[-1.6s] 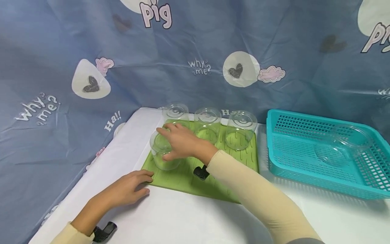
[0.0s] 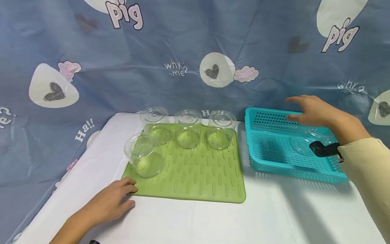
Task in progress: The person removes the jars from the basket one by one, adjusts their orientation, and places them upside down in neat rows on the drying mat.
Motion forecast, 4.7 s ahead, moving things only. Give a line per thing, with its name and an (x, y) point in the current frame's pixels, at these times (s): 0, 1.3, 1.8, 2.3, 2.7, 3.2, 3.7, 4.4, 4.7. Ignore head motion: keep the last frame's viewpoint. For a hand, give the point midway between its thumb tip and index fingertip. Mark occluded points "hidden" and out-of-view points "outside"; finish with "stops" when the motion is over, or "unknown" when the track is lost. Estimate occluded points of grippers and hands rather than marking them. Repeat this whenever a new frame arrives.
clear plastic jar: (311, 138) (310, 136) (327, 123) (324, 117) (320, 111) (286, 118) (256, 146) (246, 154) (243, 158)
left hand: (133, 198) (135, 196) (132, 196) (133, 196) (133, 197) (133, 196) (132, 195) (135, 194) (170, 185)
right hand: (279, 111) (317, 127) (336, 111) unknown

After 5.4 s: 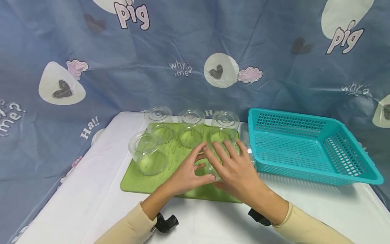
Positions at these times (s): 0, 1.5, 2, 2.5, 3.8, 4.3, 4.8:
clear plastic jar: (228, 161) (223, 170) (238, 165) (239, 160) (234, 160) (227, 164) (226, 163)
left hand: (207, 158) (197, 162) (150, 185) (126, 186) (130, 187) stops
right hand: (206, 168) (229, 172) (241, 166) (239, 161) (228, 156) (221, 158) (217, 159)

